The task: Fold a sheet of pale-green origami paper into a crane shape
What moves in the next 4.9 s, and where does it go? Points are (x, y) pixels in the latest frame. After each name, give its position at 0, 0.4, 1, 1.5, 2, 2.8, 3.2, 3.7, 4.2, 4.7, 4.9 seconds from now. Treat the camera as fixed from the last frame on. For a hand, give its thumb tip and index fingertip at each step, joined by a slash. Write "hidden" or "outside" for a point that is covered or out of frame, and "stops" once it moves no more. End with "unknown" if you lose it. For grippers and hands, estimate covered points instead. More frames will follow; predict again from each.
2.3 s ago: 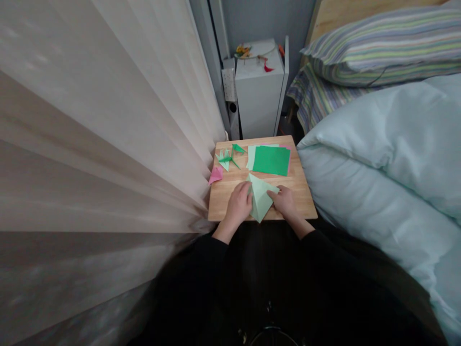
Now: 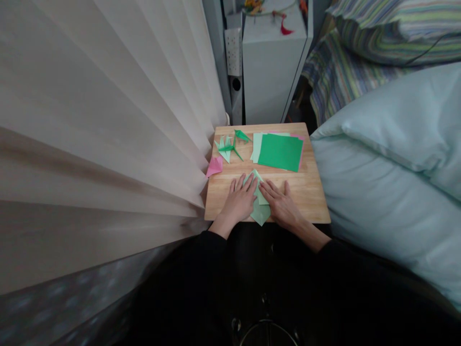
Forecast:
creased pale-green origami paper: (259, 198) (259, 200) (258, 207) (258, 210) (261, 202) (262, 203) (259, 202) (260, 204) (264, 204) (268, 206) (267, 196)
left hand: (254, 196)/(258, 180) (254, 193)/(259, 180) (253, 191)/(257, 177) (253, 190)/(256, 176) (257, 194)/(258, 182) (255, 192)/(259, 178) (255, 190)/(257, 175) (254, 191)/(252, 173) (259, 189)/(255, 172) (262, 180)/(259, 172) (267, 193)/(263, 181)
right hand: (273, 202)/(257, 187) (271, 204)/(255, 187) (275, 212)/(254, 195) (273, 214)/(256, 199) (274, 208)/(258, 193) (272, 207)/(258, 193) (265, 212)/(258, 194) (265, 201)/(258, 192) (273, 187)/(267, 188) (267, 188)/(262, 180) (277, 180)/(269, 177)

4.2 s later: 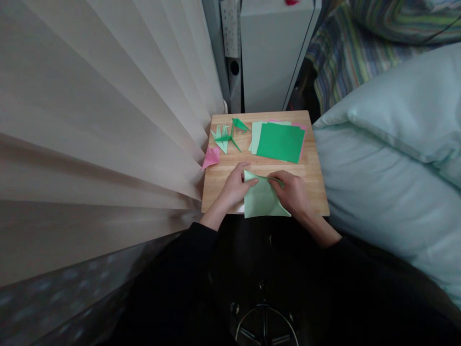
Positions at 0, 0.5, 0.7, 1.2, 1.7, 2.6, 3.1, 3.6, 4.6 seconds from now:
creased pale-green origami paper: (262, 197) (266, 199) (265, 189) (264, 186) (264, 185) (261, 190) (261, 190) (260, 180) (263, 197)
left hand: (258, 181)/(253, 164) (260, 172)/(257, 164) (265, 186)/(261, 173) (262, 173)/(261, 170) (264, 170)/(257, 165) (264, 173)/(259, 173) (263, 174)/(257, 174) (266, 170)/(256, 168) (263, 176)/(256, 174)
right hand: (271, 179)/(266, 180) (265, 180)/(260, 172) (276, 172)/(268, 169) (271, 173)/(263, 166) (267, 175)/(264, 177) (261, 177)/(266, 184) (262, 176)/(266, 184) (266, 181)/(267, 188) (261, 185)/(268, 191)

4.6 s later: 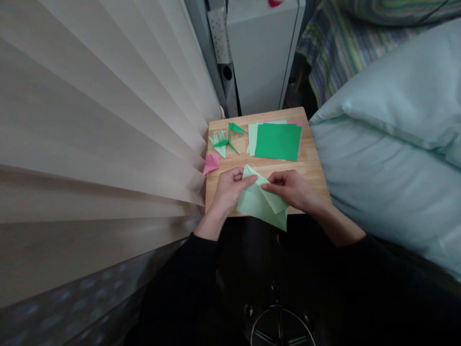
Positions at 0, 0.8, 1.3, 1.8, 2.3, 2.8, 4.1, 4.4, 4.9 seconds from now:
creased pale-green origami paper: (263, 198) (263, 199) (267, 204) (266, 206) (267, 204) (267, 204) (266, 200) (266, 199) (277, 204)
left hand: (261, 177)/(254, 176) (258, 173)/(254, 176) (263, 178)/(259, 181) (253, 172)/(252, 175) (262, 180)/(257, 178) (262, 180)/(257, 179) (255, 172)/(249, 177) (260, 182)/(254, 179) (265, 197)/(263, 196)
right hand: (259, 186)/(267, 191) (257, 187)/(263, 194) (259, 183)/(261, 187) (257, 188)/(261, 193) (258, 189)/(264, 192) (260, 185)/(262, 190) (263, 186)/(268, 190) (263, 187)/(267, 189) (268, 193)/(268, 196)

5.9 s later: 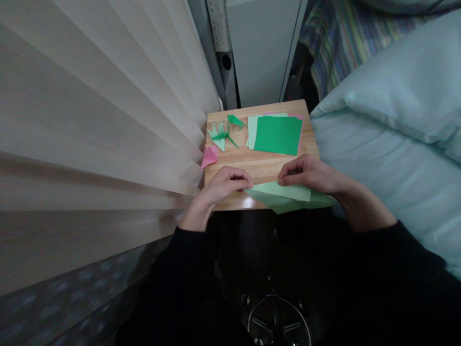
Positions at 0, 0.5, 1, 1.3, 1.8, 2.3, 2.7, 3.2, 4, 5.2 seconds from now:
creased pale-green origami paper: (285, 196) (281, 192) (271, 189) (273, 190) (273, 194) (273, 196) (272, 196) (273, 196) (274, 200) (269, 189)
left hand: (254, 186)/(252, 187) (258, 182)/(254, 168) (258, 176)/(253, 160) (264, 175)/(259, 165) (256, 164)/(248, 168) (248, 161)/(244, 166) (248, 160)/(245, 163) (251, 163)/(247, 164) (261, 170)/(252, 175) (264, 174)/(253, 162)
right hand: (279, 183)/(281, 186) (274, 177)/(280, 180) (270, 166)/(268, 169) (260, 175)/(258, 177) (260, 174)/(261, 181) (259, 176)/(261, 185) (260, 176)/(261, 184) (261, 176)/(262, 184) (258, 177)/(261, 183) (266, 181)/(270, 172)

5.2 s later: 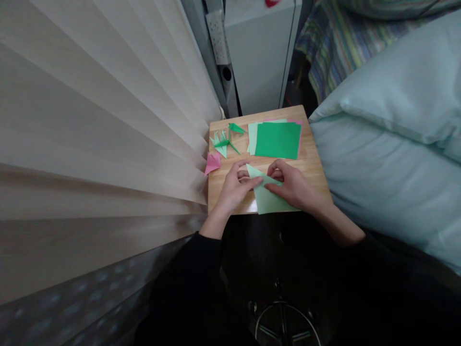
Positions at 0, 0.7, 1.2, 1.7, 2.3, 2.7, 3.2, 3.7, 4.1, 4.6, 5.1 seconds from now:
creased pale-green origami paper: (270, 193) (269, 185) (269, 186) (272, 187) (274, 191) (275, 191) (276, 196) (275, 197) (275, 201) (275, 202) (264, 168)
left hand: (264, 179)/(253, 167) (255, 180)/(250, 172) (259, 180)/(255, 176) (262, 183)/(264, 172) (264, 179)/(265, 186) (270, 185)/(262, 191) (263, 174)/(273, 183) (268, 178)/(267, 188) (271, 185)/(268, 190) (270, 181)/(267, 193) (266, 180)/(259, 179)
right hand: (266, 186)/(270, 177) (276, 171)/(285, 173) (273, 168)/(282, 169) (278, 158)/(280, 166) (277, 157)/(285, 171) (275, 159)/(283, 172) (276, 159)/(284, 172) (272, 161)/(281, 175) (270, 166)/(275, 170) (271, 165)/(276, 167) (277, 159)/(277, 160)

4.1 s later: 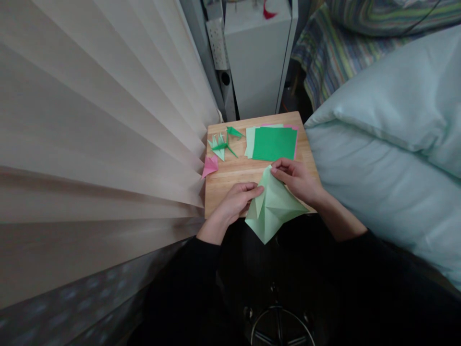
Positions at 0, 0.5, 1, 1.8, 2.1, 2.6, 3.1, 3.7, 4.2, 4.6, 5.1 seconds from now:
creased pale-green origami paper: (272, 205) (272, 205) (262, 172) (250, 157) (265, 162) (273, 157) (275, 155) (273, 158) (272, 161) (271, 158) (293, 151)
left hand: (268, 188)/(265, 193) (268, 185)/(264, 196) (264, 184)/(257, 183) (252, 172)/(226, 159) (262, 176)/(231, 155) (252, 175)/(245, 165) (247, 172)/(243, 167) (255, 175)/(247, 168) (254, 173)/(247, 170) (257, 172)/(244, 161) (258, 175)/(252, 170)
right hand: (268, 170)/(273, 173) (269, 169)/(274, 171) (274, 164)/(274, 164) (264, 176)/(292, 151) (264, 175)/(271, 174) (273, 169)/(280, 166) (275, 167)/(283, 166) (270, 169)/(276, 170) (271, 168)/(276, 171) (264, 173)/(270, 172) (273, 164)/(280, 166)

